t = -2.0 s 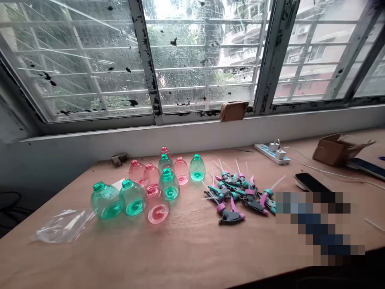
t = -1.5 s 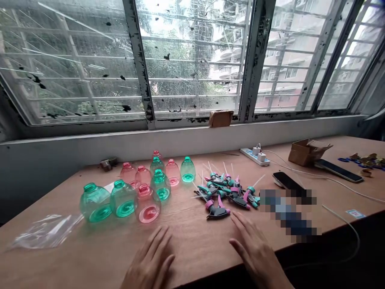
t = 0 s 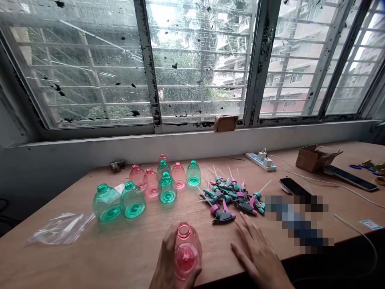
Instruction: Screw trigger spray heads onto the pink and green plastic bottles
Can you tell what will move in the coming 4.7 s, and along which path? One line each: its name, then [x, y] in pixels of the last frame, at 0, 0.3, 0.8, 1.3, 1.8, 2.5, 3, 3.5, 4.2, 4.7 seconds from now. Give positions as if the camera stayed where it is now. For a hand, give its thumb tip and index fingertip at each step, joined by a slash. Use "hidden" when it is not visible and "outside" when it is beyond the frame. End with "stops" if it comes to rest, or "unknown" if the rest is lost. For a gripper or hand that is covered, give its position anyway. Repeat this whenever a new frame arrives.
pink plastic bottle: [188, 251] [187, 238] [176, 219] [181, 223] [189, 231] [193, 234] [197, 236] [199, 241] [198, 236] [199, 237]
pink and grey trigger spray head: [222, 216] [222, 216] [234, 215] [250, 212] [239, 222] [230, 234] [235, 234] stops
left hand: [189, 260]/[174, 226] [196, 256]/[180, 218] [176, 235]/[162, 222] [171, 234]/[164, 220] [176, 243]/[171, 219] [186, 252]/[174, 218] [185, 254]/[177, 219] [190, 271]/[180, 222] [191, 263]/[178, 219] [192, 265]/[179, 221]
right hand: [234, 243]/[232, 220] [223, 227]/[220, 210] [239, 217]/[232, 209] [248, 210]/[245, 208] [237, 218]/[233, 217] [226, 228]/[220, 227] [222, 240]/[222, 229] [224, 235]/[223, 232] [223, 238]/[220, 231] [222, 237]/[223, 240]

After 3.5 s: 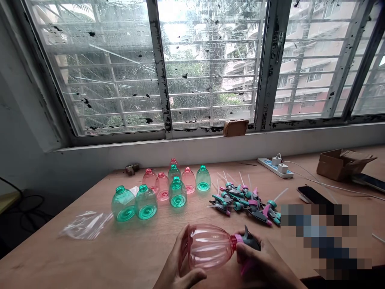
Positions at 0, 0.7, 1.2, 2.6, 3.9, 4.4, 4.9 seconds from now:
left hand: [202, 275]/[191, 225] [203, 267]/[189, 222] [203, 269]/[190, 223] [202, 267]/[191, 224] [199, 264]/[191, 224] [200, 272]/[190, 226] [198, 265]/[187, 223]
right hand: [236, 242]/[235, 239] [235, 245]/[232, 237] [234, 243]/[235, 247] [237, 242]/[238, 250] [236, 244]/[237, 246] [236, 243]/[237, 246] [235, 247]/[235, 243]

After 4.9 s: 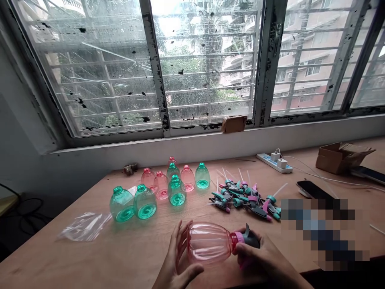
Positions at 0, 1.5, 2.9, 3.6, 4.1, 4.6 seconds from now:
left hand: [198, 264]/[186, 222] [202, 272]/[192, 225] [204, 273]/[192, 225] [204, 275]/[192, 225] [201, 269]/[189, 224] [197, 264]/[189, 224]
right hand: [235, 244]/[235, 240] [236, 241]/[237, 243] [236, 248]/[235, 247] stops

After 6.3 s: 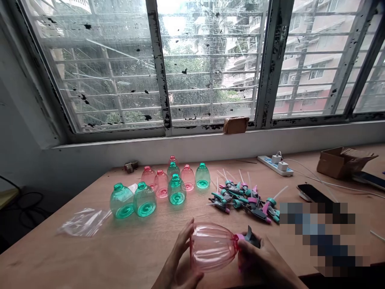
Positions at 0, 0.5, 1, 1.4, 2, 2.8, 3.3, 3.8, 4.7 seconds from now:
pink plastic bottle: [213, 246] [211, 252] [214, 257] [216, 255] [222, 260] [248, 185] [254, 167] stops
pink and grey trigger spray head: [250, 240] [248, 243] [251, 242] [252, 239] [242, 232] [254, 166] [257, 152] stops
green plastic bottle: [176, 190] [176, 190] [176, 190] [176, 190] [176, 190] [176, 190] [176, 190] [176, 190] [189, 221]
teal and grey trigger spray head: hidden hidden hidden hidden hidden [238, 204] [238, 204] [238, 204] [245, 217]
left hand: [198, 271]/[191, 226] [199, 282]/[194, 228] outside/[197, 234] outside/[200, 240] outside/[209, 238] [206, 264]/[210, 247] unknown
right hand: [235, 239]/[240, 249] [236, 242]/[241, 255] [237, 229]/[247, 257] [237, 225]/[248, 254] outside/[222, 230] unknown

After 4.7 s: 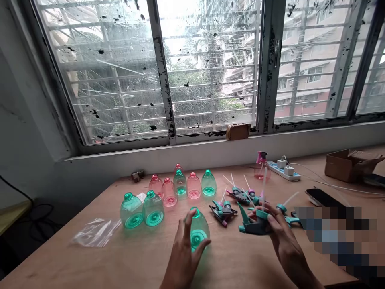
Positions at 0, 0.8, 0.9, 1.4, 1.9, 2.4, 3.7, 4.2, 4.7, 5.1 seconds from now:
green plastic bottle: [198, 230] [202, 231] [204, 231] [195, 228] [201, 238] [216, 244] [217, 241] [218, 240] [221, 238] [220, 242]
teal and grey trigger spray head: [255, 223] [271, 242] [271, 241] [267, 241] [264, 249] [254, 245] [256, 248] stops
left hand: [202, 237]/[194, 210] [211, 249]/[191, 222] [208, 247]/[191, 224] [190, 233]/[185, 223] [186, 234]/[184, 219] [207, 245]/[198, 221] [208, 245]/[198, 220] [214, 261]/[199, 221] [215, 257]/[201, 220] [211, 254]/[199, 221]
right hand: [268, 215]/[259, 204] [270, 222]/[263, 225] [269, 220]/[263, 223] [259, 227]/[259, 223] [254, 242]/[250, 236] [242, 244]/[242, 236] [244, 248]/[243, 242] stops

